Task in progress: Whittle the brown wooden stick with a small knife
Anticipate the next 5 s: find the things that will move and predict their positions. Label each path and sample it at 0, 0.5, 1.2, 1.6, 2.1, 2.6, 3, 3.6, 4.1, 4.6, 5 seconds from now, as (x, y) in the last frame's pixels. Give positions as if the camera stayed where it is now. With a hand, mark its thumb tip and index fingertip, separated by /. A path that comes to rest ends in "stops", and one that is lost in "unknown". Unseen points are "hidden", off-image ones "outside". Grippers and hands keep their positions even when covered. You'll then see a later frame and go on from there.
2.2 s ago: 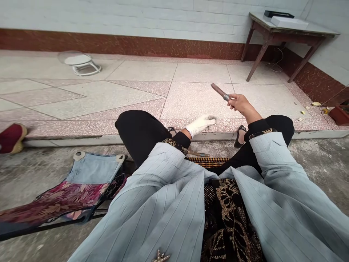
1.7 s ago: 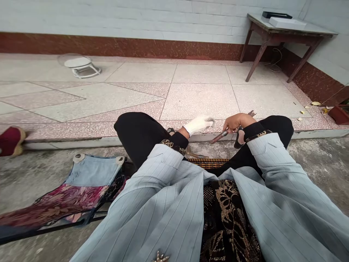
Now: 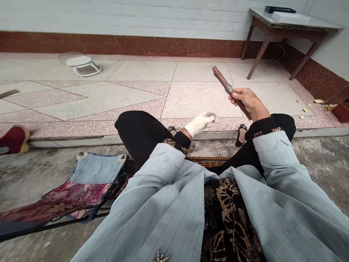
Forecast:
brown wooden stick with metal band: (230, 90) (223, 109) (223, 98) (221, 105) (220, 103) (225, 96) (224, 131) (224, 101) (219, 131) (224, 97) (224, 131)
small curved knife: (213, 116) (214, 117) (214, 118) (213, 117) (212, 116) (210, 117) (208, 118) (206, 116) (205, 115) hidden hidden
left hand: (217, 117)/(216, 123) (218, 124)/(217, 128) (218, 119)/(217, 124) (218, 125)/(218, 128) (215, 117)/(215, 123) (218, 121)/(216, 126) (211, 121)/(210, 124) (214, 123)/(214, 127) (207, 118)/(207, 120) (213, 121)/(213, 125) (214, 127)/(213, 130)
right hand: (229, 94)/(229, 98) (227, 112)/(225, 113) (225, 104)/(225, 105) (225, 110)/(224, 111) (225, 110)/(222, 111) (228, 101)/(226, 102) (230, 132)/(227, 133) (228, 104)/(227, 104) (227, 132)/(223, 133) (226, 103)/(223, 103) (228, 131)/(227, 133)

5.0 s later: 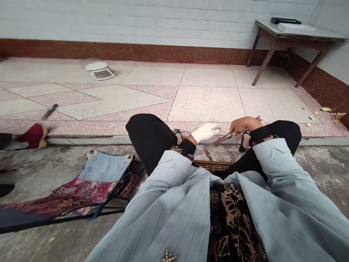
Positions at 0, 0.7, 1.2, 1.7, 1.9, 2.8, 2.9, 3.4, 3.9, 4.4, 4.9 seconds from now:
brown wooden stick with metal band: (229, 135) (228, 108) (227, 126) (228, 106) (232, 103) (226, 110) (226, 107) (224, 140) (225, 108) (225, 138) (229, 102)
right hand: (233, 136)/(232, 137) (230, 112)/(228, 109) (232, 130)/(225, 130) (231, 110)/(228, 108) (234, 108)/(232, 107) (229, 115)/(224, 116) (229, 112)/(225, 111) (230, 140)/(227, 141) (227, 112)/(226, 113) (230, 138)/(228, 140) (230, 108)/(228, 108)

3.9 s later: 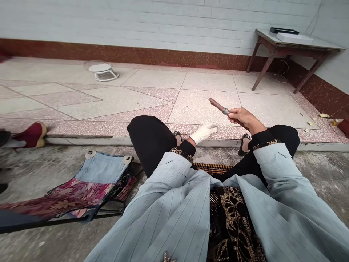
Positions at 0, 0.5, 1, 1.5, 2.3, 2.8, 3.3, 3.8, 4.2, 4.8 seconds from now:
brown wooden stick with metal band: (226, 111) (225, 141) (230, 106) (229, 124) (219, 137) (223, 105) (219, 139) (220, 111) (228, 104) (228, 106)
small curved knife: hidden hidden (217, 128) (214, 127) (208, 123) (211, 124) stops
left hand: (220, 129)/(219, 133) (217, 137)/(217, 139) (220, 130)/(220, 134) (219, 122)/(220, 125) (209, 127)/(209, 126) (215, 127)/(213, 128) (211, 127)/(212, 127) (216, 124)/(216, 127) (215, 124)/(215, 128) (211, 125)/(212, 128)
right hand: (227, 116)/(227, 117) (230, 141)/(228, 143) (231, 111)/(229, 112) (233, 129)/(228, 129) (225, 139)/(222, 140) (224, 110)/(222, 110) (226, 140)/(222, 140) (223, 116)/(221, 117) (228, 108)/(227, 109) (229, 109)/(226, 109)

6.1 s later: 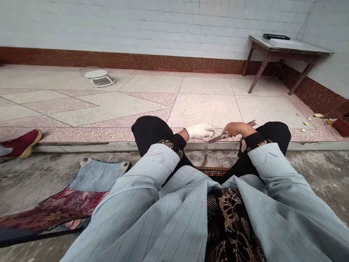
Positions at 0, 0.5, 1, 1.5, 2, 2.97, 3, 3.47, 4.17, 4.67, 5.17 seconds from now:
brown wooden stick with metal band: (224, 135) (224, 111) (222, 126) (228, 106) (222, 139) (224, 127) (225, 132) (230, 104) (224, 133) (230, 105) (224, 128)
left hand: (214, 135)/(213, 137) (215, 126)/(215, 131) (215, 135)/(213, 135) (214, 123)/(214, 128) (214, 128)/(213, 130) (214, 136)/(214, 136) (214, 136)/(214, 136) (217, 126)/(216, 132) (212, 133)/(213, 134) (218, 130)/(215, 135) unknown
right hand: (226, 137)/(223, 137) (225, 116)/(221, 115) (225, 129)/(222, 128) (229, 111)/(224, 108) (228, 140)/(221, 140) (227, 130)/(225, 131) (227, 134)/(226, 135) (230, 107)/(230, 108) (227, 135)/(227, 136) (230, 109)/(227, 110) (226, 130)/(226, 130)

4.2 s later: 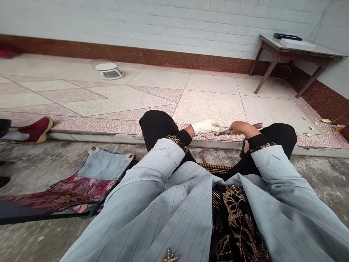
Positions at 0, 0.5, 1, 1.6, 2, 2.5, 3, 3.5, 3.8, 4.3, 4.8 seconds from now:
brown wooden stick with metal band: (228, 132) (237, 104) (228, 127) (235, 105) (227, 125) (237, 103) (229, 128) (232, 108) (227, 124) (235, 105) (230, 131)
right hand: (231, 134)/(231, 135) (236, 108)/(233, 109) (230, 129)/(231, 129) (235, 110)/(232, 111) (229, 129)/(229, 129) (237, 107)/(236, 108) (229, 131)/(229, 130) (233, 113)/(231, 113) (230, 128)/(229, 128) (236, 110)/(234, 110) (233, 132)/(231, 133)

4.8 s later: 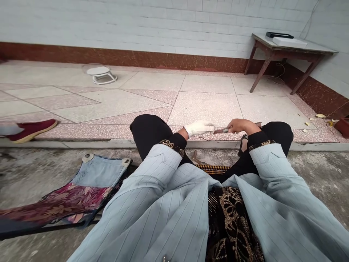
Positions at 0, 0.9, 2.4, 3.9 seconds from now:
brown wooden stick with metal band: (226, 130) (225, 134) (229, 104) (226, 117)
left hand: (213, 131)/(212, 132) (217, 134)/(214, 135) (217, 121)/(221, 125) (219, 124)/(221, 127)
right hand: (229, 132)/(227, 133) (228, 135)/(228, 137) (230, 107)/(227, 106) (229, 121)/(224, 121)

